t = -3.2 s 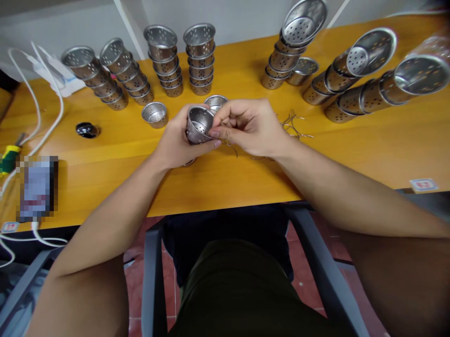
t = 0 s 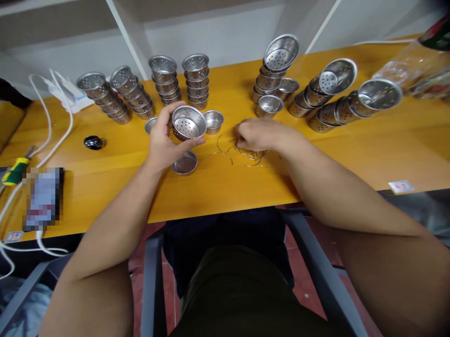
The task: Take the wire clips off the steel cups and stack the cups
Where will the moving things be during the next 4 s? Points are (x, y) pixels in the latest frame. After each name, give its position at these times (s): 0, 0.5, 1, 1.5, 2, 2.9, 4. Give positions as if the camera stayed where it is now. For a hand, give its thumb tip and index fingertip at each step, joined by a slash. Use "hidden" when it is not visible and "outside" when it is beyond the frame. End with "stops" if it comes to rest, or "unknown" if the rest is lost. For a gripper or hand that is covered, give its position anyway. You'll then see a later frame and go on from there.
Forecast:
perforated steel cup: (188, 124) (186, 122) (196, 127) (205, 137) (206, 138) (198, 136) (193, 131)
thin wire clip: hidden (233, 116) (220, 112) (215, 124) (215, 126) (209, 141) (207, 138)
left hand: (203, 146)/(181, 104) (198, 143)/(182, 109) (208, 146)/(195, 115) (212, 167)/(205, 125) (215, 164)/(207, 124) (216, 160)/(203, 122) (209, 146)/(196, 116)
right hand: (238, 142)/(241, 143) (221, 116)/(227, 115) (210, 110)/(214, 112) (205, 128)/(211, 129) (206, 127)/(210, 127) (204, 153)/(212, 140) (209, 154)/(198, 139)

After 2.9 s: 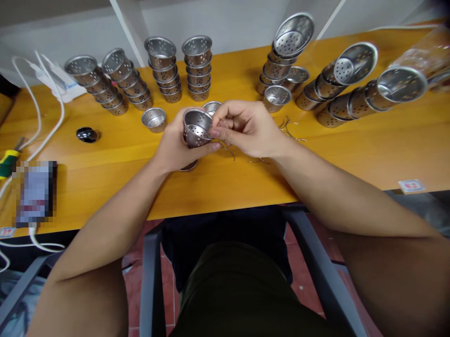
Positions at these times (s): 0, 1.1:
left hand: (217, 155)/(204, 114) (210, 140)/(196, 107)
right hand: (205, 147)/(213, 133) (210, 148)/(198, 132)

